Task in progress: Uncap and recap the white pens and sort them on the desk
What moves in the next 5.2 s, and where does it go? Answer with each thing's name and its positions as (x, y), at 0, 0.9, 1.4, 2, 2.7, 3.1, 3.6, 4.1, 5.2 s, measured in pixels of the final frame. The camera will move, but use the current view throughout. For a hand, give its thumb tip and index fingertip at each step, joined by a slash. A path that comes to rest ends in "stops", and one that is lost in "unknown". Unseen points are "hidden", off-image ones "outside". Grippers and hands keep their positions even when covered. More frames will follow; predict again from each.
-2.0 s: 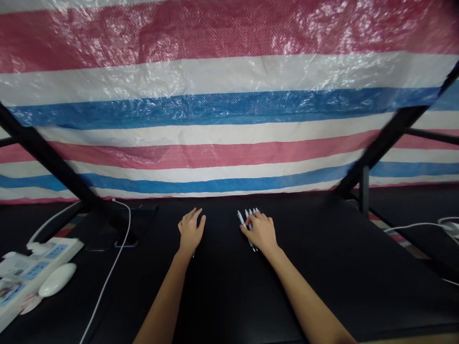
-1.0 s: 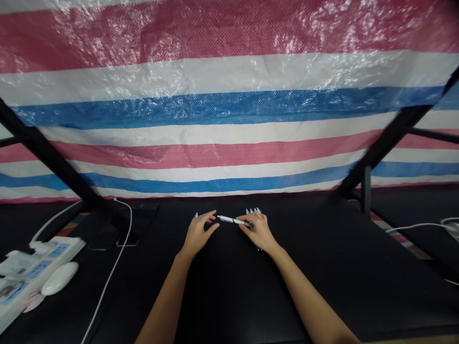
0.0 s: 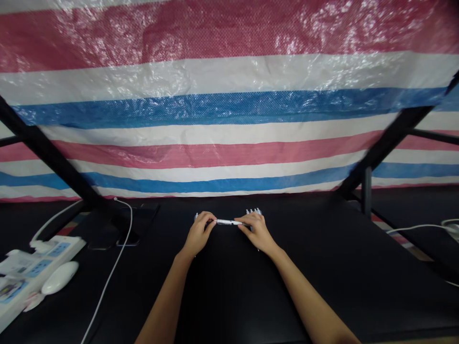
left hand: (214, 221)/(216, 221) (211, 218)/(214, 221) (210, 216)/(212, 225) (211, 218)/(213, 222) (211, 218)/(212, 224) (212, 218)/(214, 219) (216, 221)/(216, 216) (213, 218)/(213, 230) (209, 217)/(210, 218)
right hand: (239, 224)/(233, 220) (238, 224)/(233, 221) (239, 223)/(235, 221) (240, 221)/(235, 220) (241, 221)/(236, 219) (242, 219)/(237, 219) (241, 219)/(237, 219) (240, 221)/(235, 221) (248, 216)/(239, 216)

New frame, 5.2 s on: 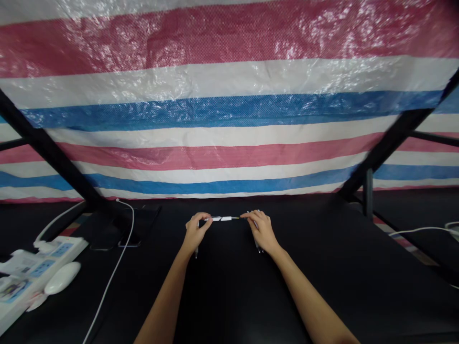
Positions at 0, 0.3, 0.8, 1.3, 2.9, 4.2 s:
right hand: (249, 217)/(239, 217) (251, 217)/(241, 216) (250, 217)/(242, 217) (249, 217)/(241, 218) (241, 223)/(236, 219) (240, 225)/(239, 223)

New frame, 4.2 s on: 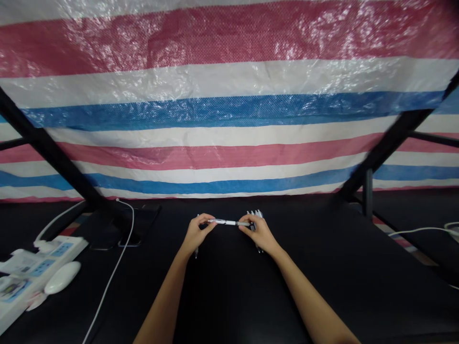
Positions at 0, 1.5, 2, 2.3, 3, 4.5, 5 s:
white pen with gray grip: (228, 223) (226, 221) (226, 220) (226, 220) (226, 220) (225, 221) (212, 223)
left hand: (216, 221)/(216, 221) (213, 218)/(212, 217) (214, 218)/(212, 217) (213, 217)/(212, 216) (213, 218)/(212, 216) (214, 218)/(213, 217) (202, 209)/(200, 207)

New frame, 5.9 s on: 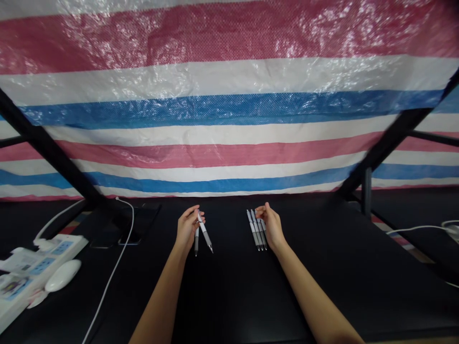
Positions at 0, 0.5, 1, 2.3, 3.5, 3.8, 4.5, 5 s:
left hand: (200, 209)/(199, 206) (199, 209)/(195, 207) (199, 209)/(195, 208) (199, 209)/(195, 208) (199, 208)/(196, 206) (203, 212)/(200, 208) (204, 217)/(207, 213) (205, 216)/(205, 211)
right hand: (267, 202)/(257, 211) (268, 202)/(259, 211) (268, 202)/(259, 211) (248, 223)/(249, 209) (250, 222)/(253, 224) stops

